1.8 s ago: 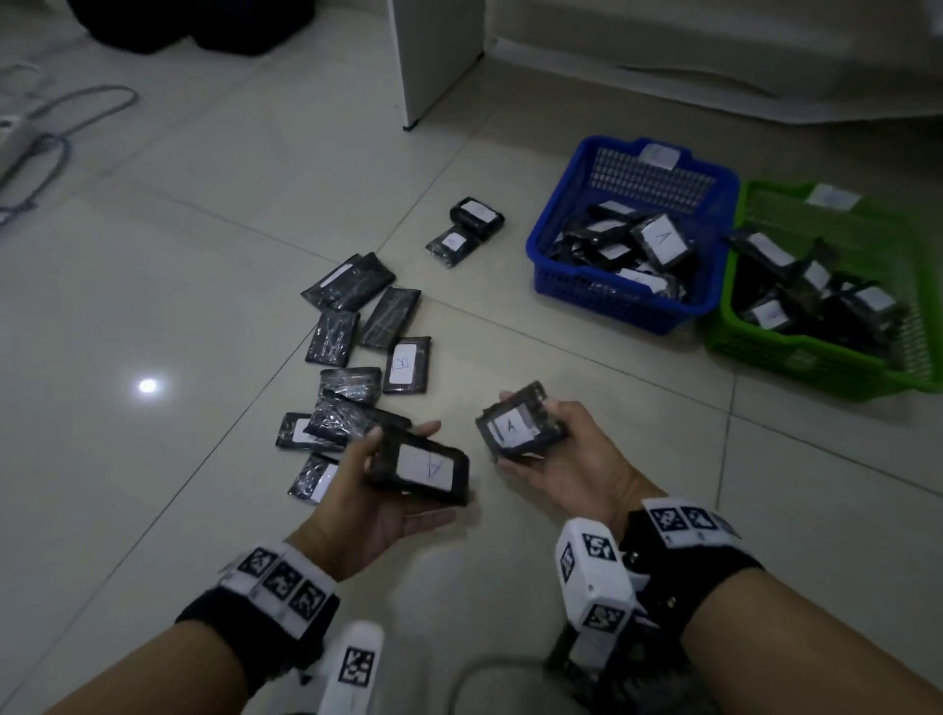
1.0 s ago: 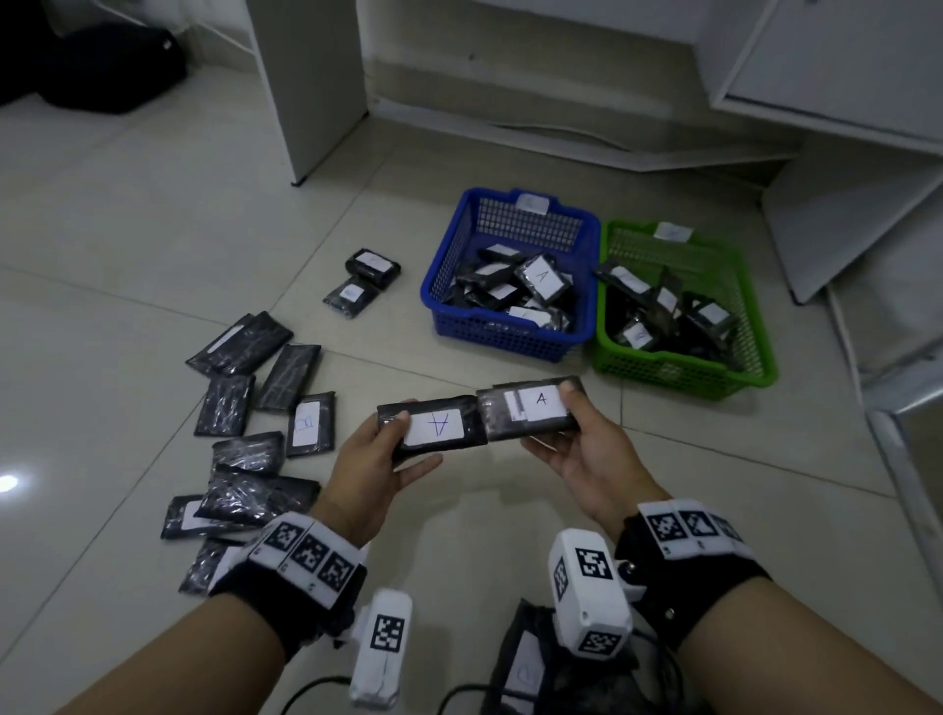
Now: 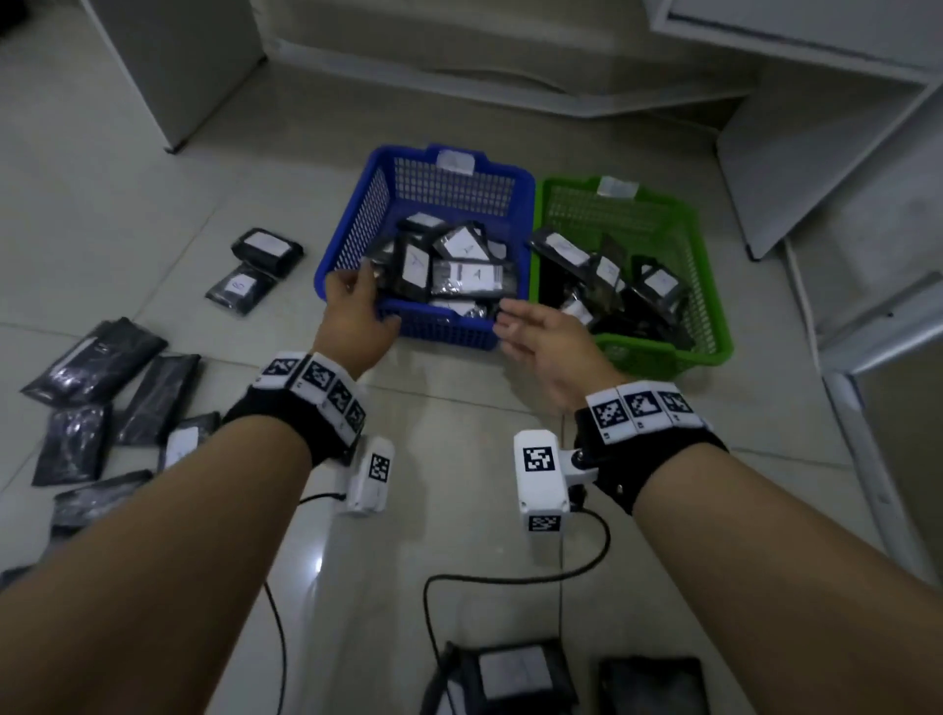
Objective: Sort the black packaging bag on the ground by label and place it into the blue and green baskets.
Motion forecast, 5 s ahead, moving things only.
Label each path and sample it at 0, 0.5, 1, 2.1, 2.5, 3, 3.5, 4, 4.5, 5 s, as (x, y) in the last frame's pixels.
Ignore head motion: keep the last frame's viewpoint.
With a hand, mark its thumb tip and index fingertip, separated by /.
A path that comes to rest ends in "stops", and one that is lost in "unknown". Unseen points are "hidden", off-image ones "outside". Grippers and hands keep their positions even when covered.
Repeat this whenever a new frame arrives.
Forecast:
black bag labeled B: (508, 674) (538, 683) (535, 573) (525, 446) (420, 364) (432, 324) (649, 290) hidden hidden hidden
shiny black bag labeled A: (651, 687) outside (651, 618) (608, 472) (500, 285) (459, 261) stops
long black bag labeled B: hidden outside outside outside outside outside outside outside outside (442, 712)
left hand: (395, 321)/(372, 268) outside/(541, 648) (552, 601)/(528, 529) (516, 478)/(491, 420) (391, 381)/(381, 349) (404, 334)/(384, 321) (510, 373)/(505, 320) (482, 466)/(492, 432) outside/(437, 655) outside
right hand: (505, 335)/(500, 312) (626, 695)/(605, 631) (638, 610)/(644, 588) (630, 483)/(630, 443) (524, 295)/(531, 268) (501, 281)/(494, 279) (655, 319)/(662, 325) (652, 382)/(652, 365) outside/(535, 679) outside/(552, 707)

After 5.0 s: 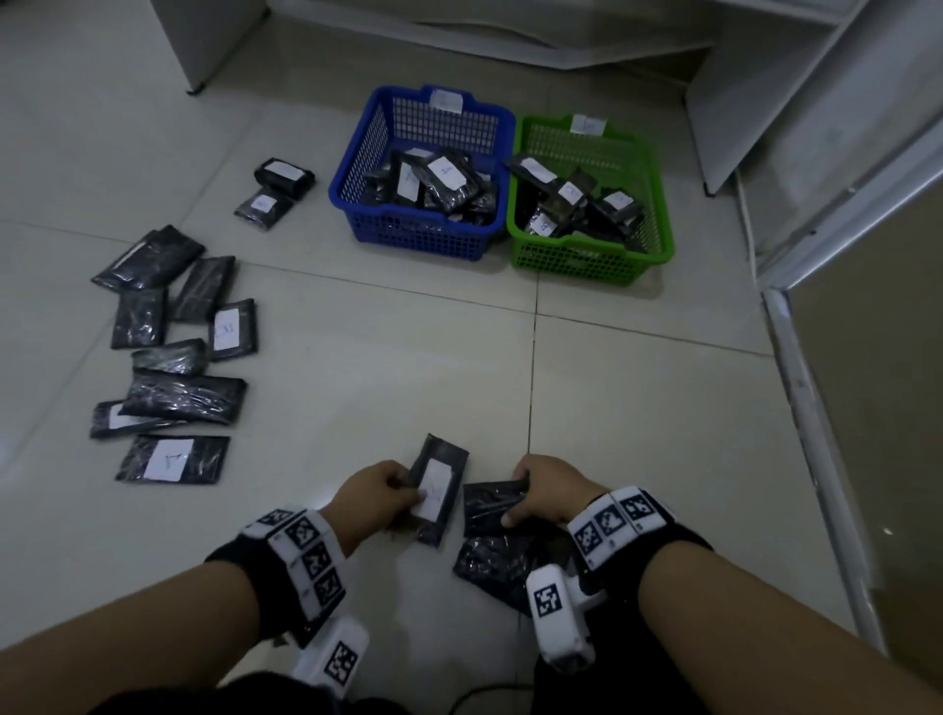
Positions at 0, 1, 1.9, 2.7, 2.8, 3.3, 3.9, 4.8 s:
long black bag labeled B: (436, 488) (446, 285) (521, 195) (547, 171) (548, 163) stops
black bag labeled B: (494, 506) (517, 306) (608, 219) (618, 188) (622, 183) hidden hidden hidden
wide black bag labeled A: (498, 568) (498, 568) (498, 568) (498, 568) (498, 568) (498, 568) (498, 568) (266, 420)
flat black bag labeled A: (174, 458) (174, 458) (174, 458) (174, 458) (174, 458) (174, 458) (174, 458) (196, 459)
left hand: (423, 493)/(411, 495) (424, 301)/(424, 279) (503, 199)/(498, 184) (565, 215)/(552, 181) (575, 211)/(559, 174) (535, 262)/(548, 242) (384, 433)/(399, 428) (157, 470)/(185, 438)
right hand: (503, 528)/(517, 491) (540, 312)/(558, 277) (628, 223)/(641, 216) (615, 218)/(612, 204) (609, 215)/(606, 198) (599, 258)/(602, 245) (476, 460)/(480, 422) (282, 412)/(279, 400)

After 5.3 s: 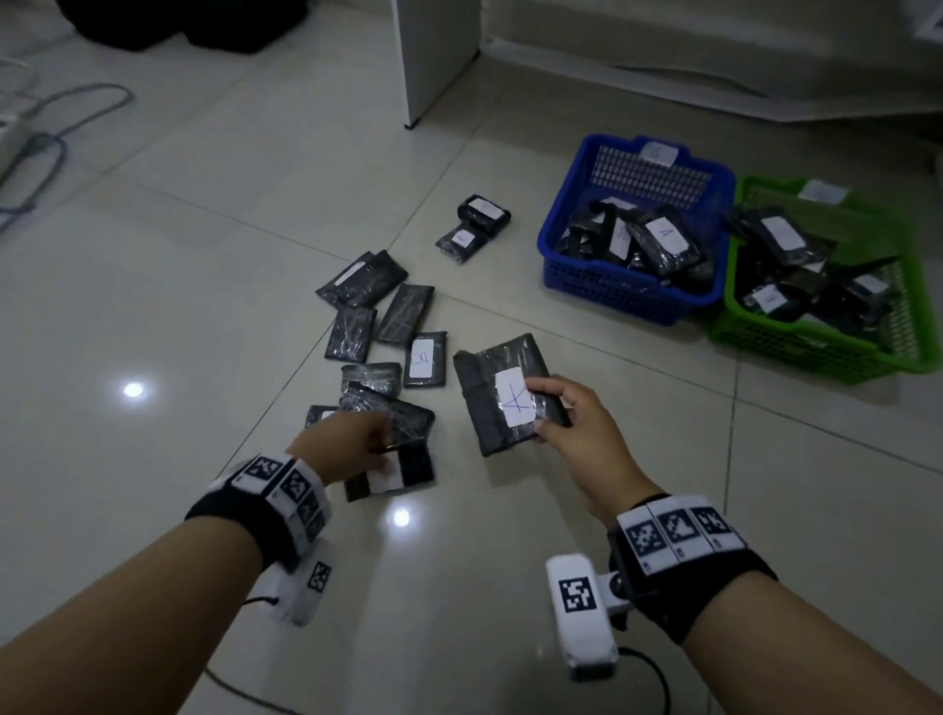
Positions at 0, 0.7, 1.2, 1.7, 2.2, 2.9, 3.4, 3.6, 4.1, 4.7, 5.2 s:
wide black bag labeled A: (508, 394) (631, 217) (666, 211) (649, 200) stops
flat black bag labeled A: (392, 469) (530, 209) (588, 197) (584, 209) stops
small shiny bag with blue B label: (461, 240) (461, 240) (461, 240) (461, 240) (466, 241) (451, 238) (519, 191) (580, 185) (767, 237) (760, 226) (760, 226)
small black bag with red B label: (483, 212) (483, 212) (483, 212) (483, 212) (483, 212) (483, 198) (582, 147) (655, 143) (875, 220) (877, 242) hidden
left hand: (393, 454)/(387, 437) (514, 218)/(516, 196) (576, 190)/(586, 172) (580, 203)/(592, 190) (465, 219)/(466, 213) (453, 218)/(438, 203) (507, 161)/(494, 156) (588, 156)/(574, 147) (777, 211)/(770, 191) (760, 221)/(764, 215) (656, 206)/(669, 192)
right hand: (536, 425)/(529, 383) (674, 229)/(671, 198) (707, 193)/(711, 185) (667, 197)/(670, 190) (541, 176)/(537, 160) (491, 207)/(491, 193) (584, 157)/(589, 137) (675, 154)/(686, 136) (888, 231)/(898, 229) (869, 251)/(873, 247) (732, 237)/(739, 213)

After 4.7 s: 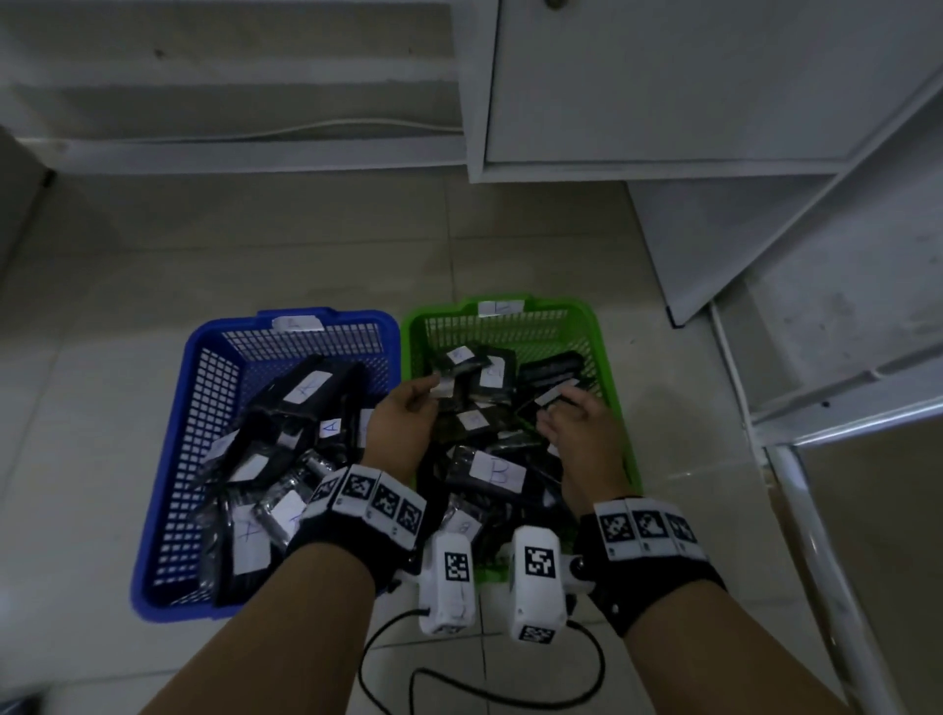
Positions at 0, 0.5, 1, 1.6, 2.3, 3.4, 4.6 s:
black bag labeled B: outside outside outside outside outside (332, 587) (458, 450)
long black bag with white label: outside outside outside outside outside (252, 598) hidden
left hand: (429, 400)/(435, 383) (247, 516)/(259, 484) outside outside outside (206, 658)/(215, 615) outside
right hand: (548, 410)/(556, 387) (375, 498)/(380, 442) (176, 691)/(158, 623) outside outside (342, 630)/(333, 626) (288, 686)/(262, 652)

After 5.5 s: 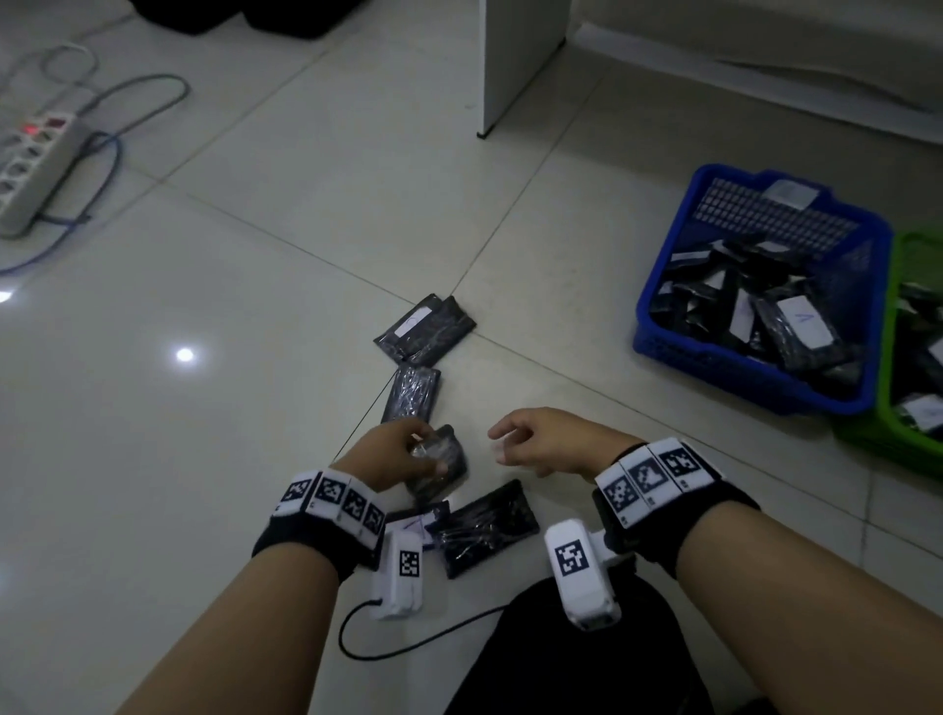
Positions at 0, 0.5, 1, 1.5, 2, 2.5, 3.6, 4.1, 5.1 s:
small shiny bag with green B label: (438, 461) (482, 438) (497, 421) (610, 402) (914, 394) outside hidden hidden hidden
black bag labeled B: (418, 523) (418, 523) (405, 471) (525, 394) (770, 359) outside hidden hidden outside
black bag labeled B: (411, 395) (411, 395) (411, 395) (411, 395) (411, 395) hidden (416, 388) (468, 379) (593, 336)
shiny black bag with white label: (438, 333) (438, 333) (438, 333) (438, 333) (438, 333) (438, 333) (438, 333) (438, 333) (515, 350)
left hand: (444, 469)/(431, 442) (472, 452)/(461, 415) (423, 466)/(415, 455) (518, 400)/(529, 383) (773, 388)/(776, 342) outside (429, 417)/(390, 381) (460, 403)/(452, 389) (483, 353)/(490, 341)
right hand: (495, 463)/(489, 440) (496, 427)/(502, 421) (519, 414)/(527, 411) (611, 410)/(628, 381) (882, 407)/(900, 385) outside (534, 393)/(536, 339) (489, 345)/(485, 360) (614, 337)/(601, 322)

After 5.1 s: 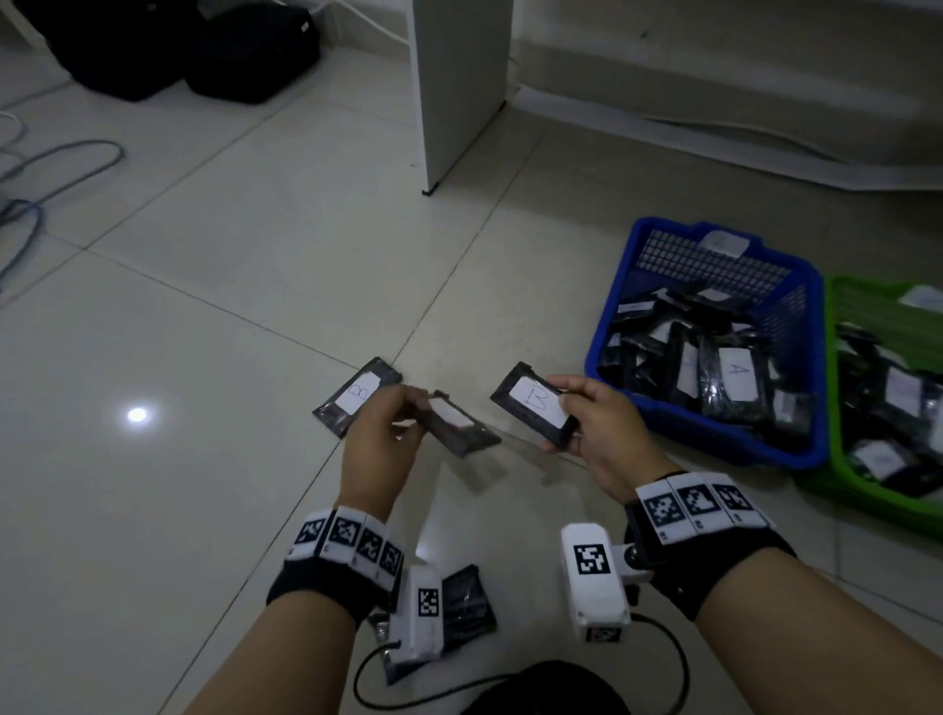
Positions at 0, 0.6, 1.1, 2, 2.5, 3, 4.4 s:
black bag labeled B: (536, 404) (796, 419) outside outside stops
shiny black bag with white label: (457, 422) (727, 411) (925, 417) (916, 396) stops
slim black bag with white label: (357, 394) (357, 394) (357, 394) (357, 394) (357, 394) (357, 394) (625, 421)
long shiny black bag labeled A: (460, 609) (460, 609) (460, 609) (460, 609) (444, 610) (350, 473) (554, 370)
left hand: (424, 425)/(430, 413) (712, 398)/(707, 363) (910, 433)/(915, 390) (539, 488)/(557, 468) (411, 683)/(412, 586) (304, 490)/(331, 491) (527, 373)/(541, 374)
right hand: (561, 401)/(547, 385) (818, 424)/(822, 403) outside (716, 471)/(716, 412) (480, 549)/(473, 473) (429, 454)/(417, 412) (635, 436)/(635, 414)

